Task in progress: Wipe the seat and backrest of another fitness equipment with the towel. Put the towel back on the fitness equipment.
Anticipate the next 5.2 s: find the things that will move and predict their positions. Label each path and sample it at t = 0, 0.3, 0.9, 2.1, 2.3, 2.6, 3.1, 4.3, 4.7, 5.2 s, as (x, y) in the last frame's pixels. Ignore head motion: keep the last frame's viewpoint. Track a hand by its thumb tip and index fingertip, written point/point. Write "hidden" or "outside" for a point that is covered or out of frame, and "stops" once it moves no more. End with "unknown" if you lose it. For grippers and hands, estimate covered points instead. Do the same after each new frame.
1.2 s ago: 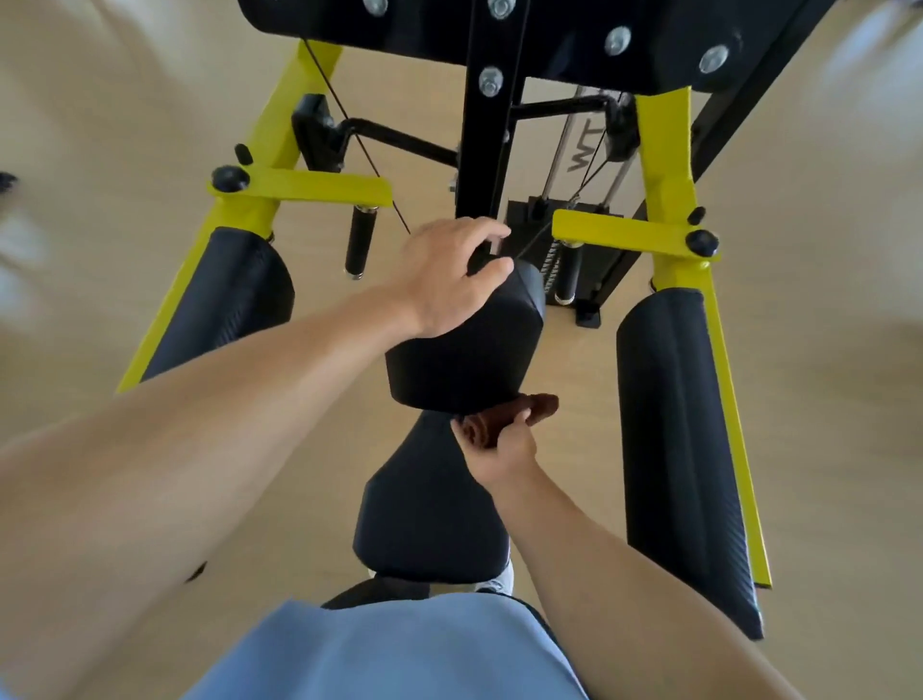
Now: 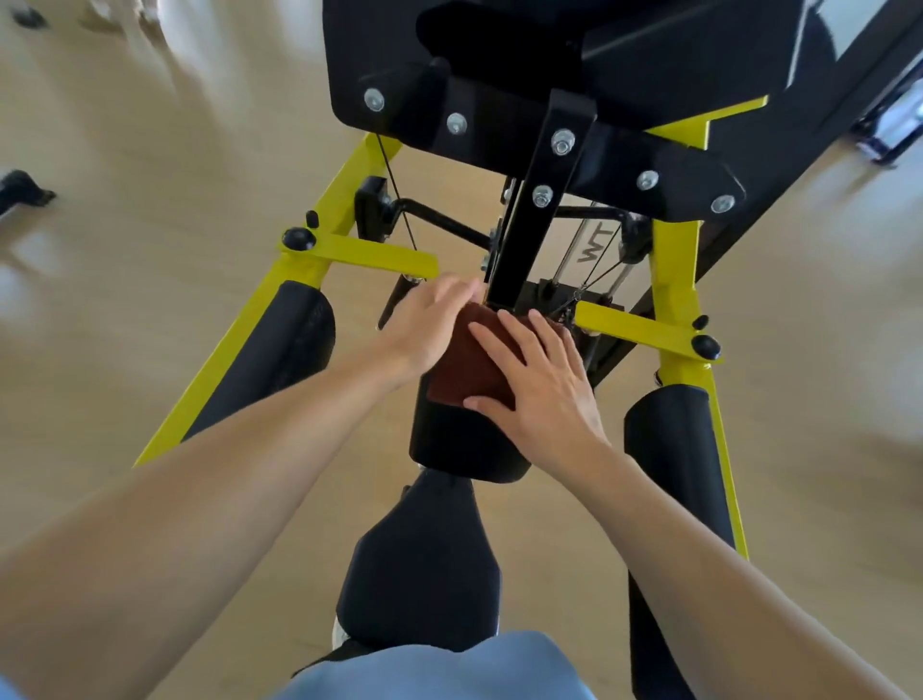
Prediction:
dark brown towel: (483, 358) (436, 352) (419, 403) (431, 486) (482, 499) (559, 436) (437, 495) outside outside outside
left hand: (473, 274)/(487, 303) (375, 273)/(399, 295) (358, 300)/(381, 309) (472, 337)/(481, 312) (481, 313)/(486, 320) (590, 274)/(589, 299) (577, 283)/(579, 309) outside outside outside
right hand: (466, 397)/(479, 325) (416, 394)/(411, 343) (422, 429)/(404, 407) (451, 480)/(432, 462) (509, 502)/(488, 482) (570, 440)/(583, 422) (442, 519)/(433, 510) outside outside outside

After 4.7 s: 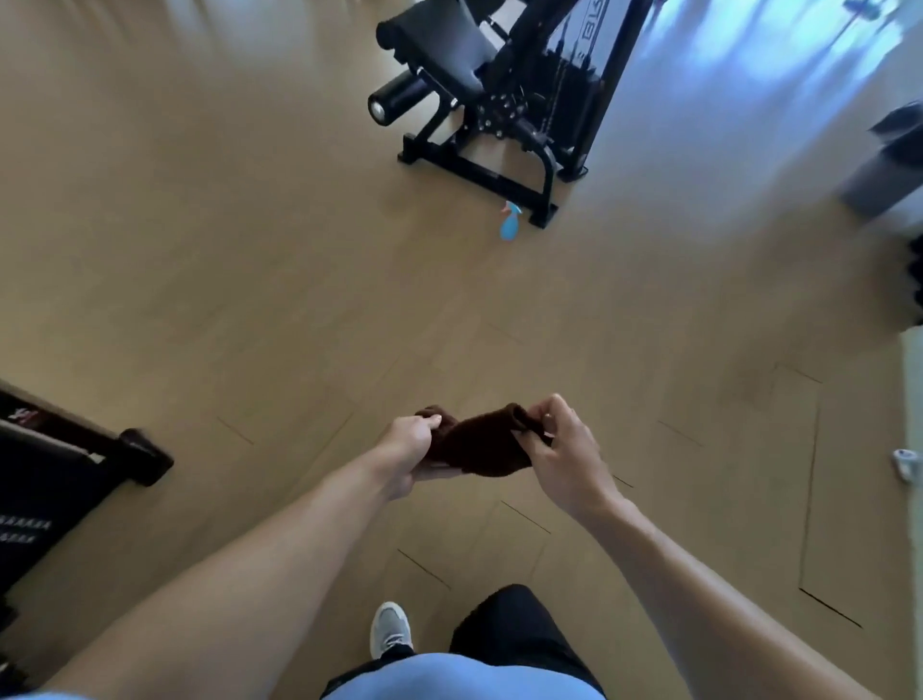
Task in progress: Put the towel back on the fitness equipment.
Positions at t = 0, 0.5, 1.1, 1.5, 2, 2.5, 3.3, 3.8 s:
dark brown towel: (483, 440) (602, 253) (661, 141) (678, 83) (665, 75) (627, 60) (573, 107) (547, 103)
left hand: (437, 420)/(448, 432) (548, 267)/(552, 250) (659, 162)/(661, 154) (671, 100)/(660, 122) (637, 89)/(632, 102) (609, 81)/(606, 84) (563, 115)/(558, 121) (549, 118)/(528, 113)
right hand: (521, 428)/(527, 429) (609, 202)/(586, 196) (664, 110)/(660, 103) (699, 36)/(704, 46) (700, 57)/(686, 56) (647, 41)/(641, 37) (586, 95)/(584, 95) (562, 98)/(551, 90)

